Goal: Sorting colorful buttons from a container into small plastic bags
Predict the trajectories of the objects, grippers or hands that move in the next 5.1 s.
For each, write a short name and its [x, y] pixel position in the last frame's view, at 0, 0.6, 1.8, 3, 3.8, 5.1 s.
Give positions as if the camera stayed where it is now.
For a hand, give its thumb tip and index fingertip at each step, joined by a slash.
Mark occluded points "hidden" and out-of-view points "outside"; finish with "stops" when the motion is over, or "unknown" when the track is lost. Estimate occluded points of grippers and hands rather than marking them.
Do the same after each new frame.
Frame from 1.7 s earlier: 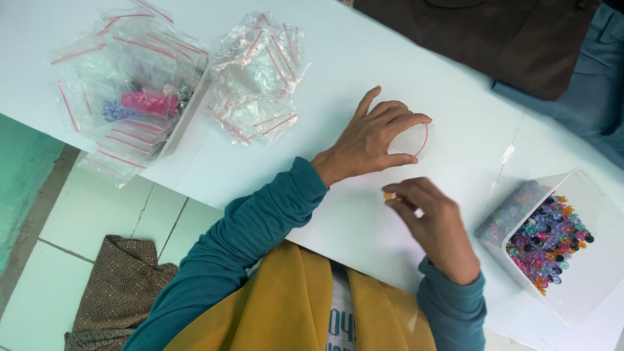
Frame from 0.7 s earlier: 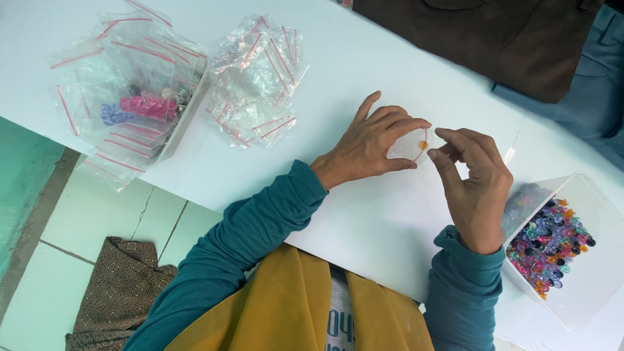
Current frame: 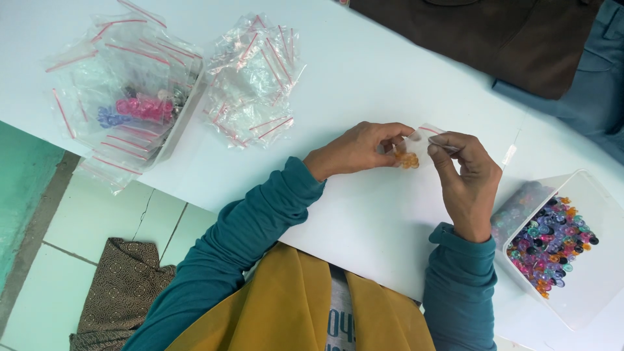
small clear zip bag with orange buttons: [417, 146] [426, 130] [423, 126] [421, 148] [412, 137] [412, 141]
left hand: [397, 165]/[416, 139] [405, 162]/[418, 124] [408, 131]/[405, 138] [404, 141]/[403, 138] [402, 150]/[397, 151] [412, 159]/[404, 157]
right hand: [432, 146]/[436, 138] [424, 137]/[426, 139] [425, 131]/[421, 146] [399, 145]/[405, 145] [419, 142]/[416, 147] [434, 146]/[433, 138]

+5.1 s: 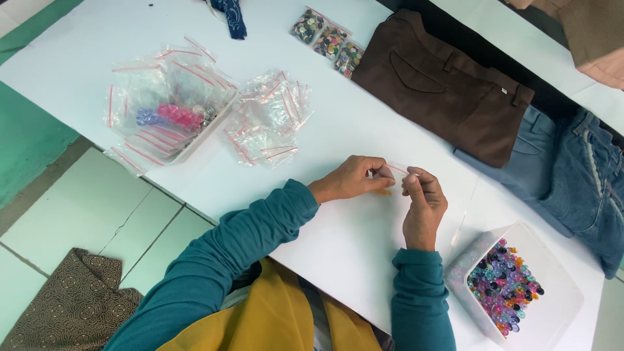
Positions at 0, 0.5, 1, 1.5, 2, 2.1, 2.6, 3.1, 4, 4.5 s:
small clear zip bag with orange buttons: [392, 179] [375, 185] [268, 159] [169, 96] [154, 110] stops
left hand: [393, 183]/[387, 183] [371, 180]/[373, 180] [230, 155]/[233, 153] [122, 76]/[118, 71] [197, 81]/[188, 58] [248, 92]/[249, 73] [470, 267]/[480, 262] [493, 274]/[492, 251] [484, 269]/[478, 255] [493, 285]/[520, 267]
right hand: [410, 175]/[410, 171] [389, 180]/[386, 181] [275, 153]/[276, 150] [160, 84]/[159, 78] [268, 128]/[265, 114] [305, 152]/[303, 139] [514, 295]/[521, 280] [475, 305]/[515, 268] [485, 311]/[515, 280] [509, 291]/[534, 268]

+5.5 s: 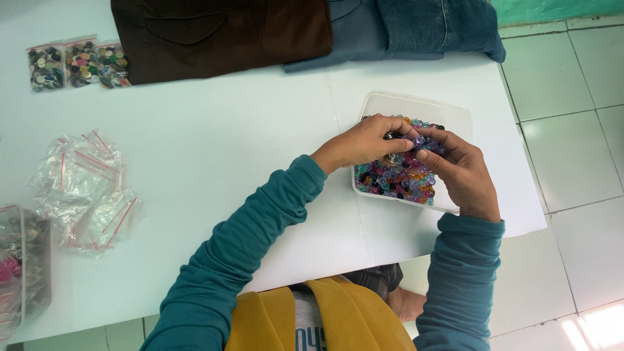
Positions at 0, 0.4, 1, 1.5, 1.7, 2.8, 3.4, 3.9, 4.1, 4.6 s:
translucent purple button: hidden hidden [382, 146] [271, 159] [267, 159] stops
translucent purple button: [419, 142] [421, 142] [391, 147] [277, 160] stops
translucent purple button: hidden hidden hidden hidden hidden hidden [341, 156] [261, 180] stops
translucent purple button: hidden hidden hidden hidden hidden hidden [361, 149] [275, 179] stops
left hand: [410, 144]/[419, 136] [414, 148]/[414, 140] [375, 152]/[374, 136] [267, 163]/[267, 153] [262, 164]/[264, 156] [387, 151]/[385, 156] [337, 165]/[334, 153] [258, 188]/[252, 180] [259, 188]/[255, 174] [367, 153]/[367, 155]
right hand: [419, 152]/[421, 129] [416, 147]/[415, 131] [385, 155]/[387, 145] [272, 169]/[273, 158] [277, 166]/[276, 156] [403, 160]/[397, 153] [363, 156]/[359, 146] [275, 186]/[266, 178] [274, 185]/[266, 176] [395, 158]/[388, 152]

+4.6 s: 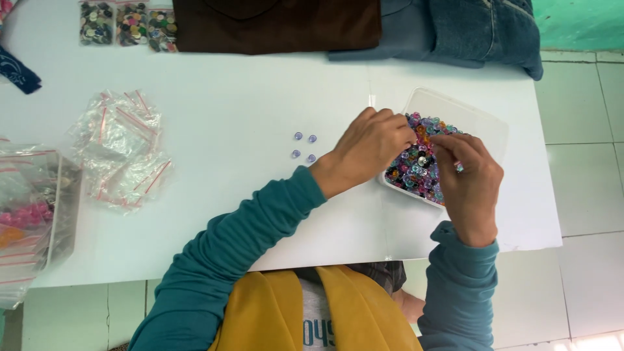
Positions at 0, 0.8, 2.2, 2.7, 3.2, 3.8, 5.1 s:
left hand: [409, 140]/[409, 142] [426, 135]/[424, 146] [313, 162]/[311, 155] [434, 137]/[430, 139] [431, 130]/[431, 137] [317, 157]/[310, 152] [432, 142]/[437, 152]
right hand: [440, 146]/[434, 139] [444, 156]/[439, 149] [351, 168]/[345, 158] [450, 148]/[446, 139] [443, 154]/[441, 148] [389, 170]/[394, 157] [466, 149]/[460, 138]

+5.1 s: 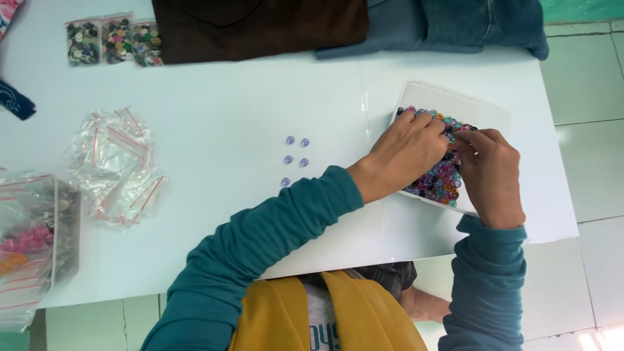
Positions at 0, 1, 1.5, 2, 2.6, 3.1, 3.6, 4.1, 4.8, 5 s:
small clear zip bag: hidden hidden hidden hidden [114, 211] [121, 216] [116, 225] [156, 178] [231, 143] [238, 145]
translucent purple button: hidden [344, 105] [290, 130] hidden hidden hidden hidden hidden hidden hidden
left hand: [426, 140]/[431, 150] [345, 108]/[342, 105] [290, 130]/[287, 130] [254, 137]/[251, 128] [123, 235]/[123, 227] [134, 233]/[132, 225] [127, 235]/[127, 227] [169, 176]/[166, 174] [248, 142]/[238, 147] [259, 151]/[244, 140]
right hand: [462, 144]/[455, 133] [400, 128]/[401, 116] [310, 134]/[306, 126] [278, 134]/[272, 125] [160, 216]/[149, 207] [150, 204]/[142, 202] [124, 208]/[126, 207] [166, 168]/[157, 163] [234, 158]/[236, 142] [239, 157]/[246, 151]

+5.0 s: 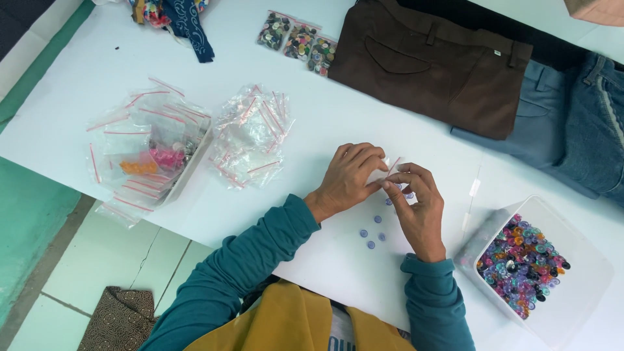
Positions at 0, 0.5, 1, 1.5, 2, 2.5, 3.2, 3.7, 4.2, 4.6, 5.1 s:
translucent purple button: [409, 195] [409, 195] [409, 195] [409, 195] [409, 195] [409, 195] [409, 195] [409, 195] [410, 184] [411, 173] hidden
left hand: [385, 181]/[384, 168] [389, 194]/[395, 160] [389, 188]/[394, 159] [389, 183]/[390, 149] [391, 187]/[392, 152] [393, 189]/[394, 155] stops
right hand: [385, 182]/[389, 179] [380, 182]/[383, 178] [382, 182]/[390, 164] [419, 180]/[422, 169] [407, 176]/[406, 168] [402, 177]/[403, 164] [403, 175]/[406, 163] [409, 193]/[415, 179] [399, 190]/[399, 185] [409, 177]/[413, 165] [401, 180]/[405, 166]

